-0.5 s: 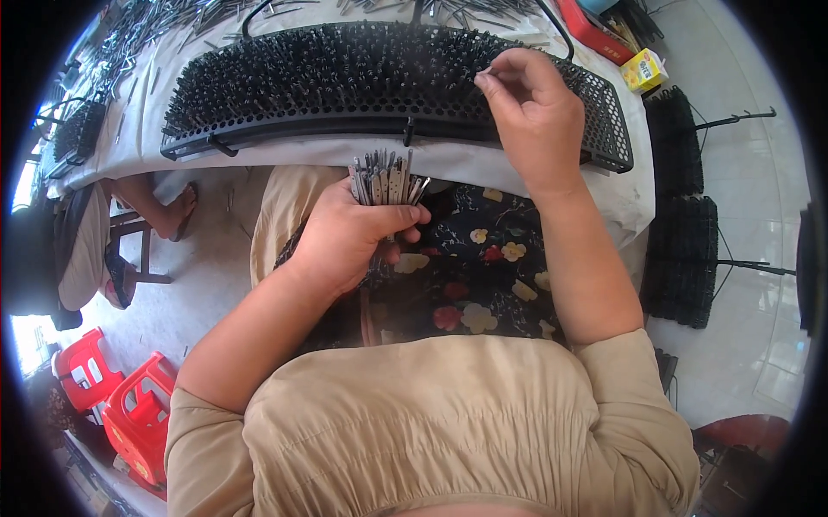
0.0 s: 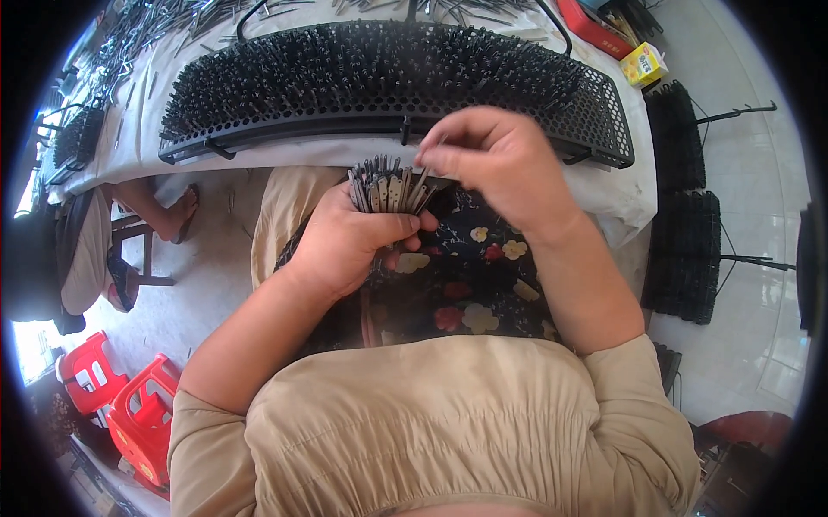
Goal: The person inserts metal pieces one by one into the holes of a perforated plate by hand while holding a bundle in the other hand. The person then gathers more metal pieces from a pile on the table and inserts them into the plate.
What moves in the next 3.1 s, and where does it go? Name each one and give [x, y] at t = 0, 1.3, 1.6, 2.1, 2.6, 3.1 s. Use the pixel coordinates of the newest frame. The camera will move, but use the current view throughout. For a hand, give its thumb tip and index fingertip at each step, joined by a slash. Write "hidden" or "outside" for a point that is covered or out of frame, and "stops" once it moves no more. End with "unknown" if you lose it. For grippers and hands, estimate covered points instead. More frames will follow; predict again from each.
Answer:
thin metal piece: [419, 184] [499, 76] hidden hidden hidden hidden
small bunch of thin metal pieces: hidden hidden hidden [428, 191] [432, 192] [498, 114]
left hand: [412, 221]/[421, 203] [421, 226]/[427, 208] [411, 215]/[417, 188] [421, 208]/[426, 191] stops
right hand: [425, 167]/[418, 150] [503, 78]/[519, 72] [466, 131]/[474, 114] [426, 193]/[421, 183] [429, 184]/[425, 164] [502, 108]/[505, 86]

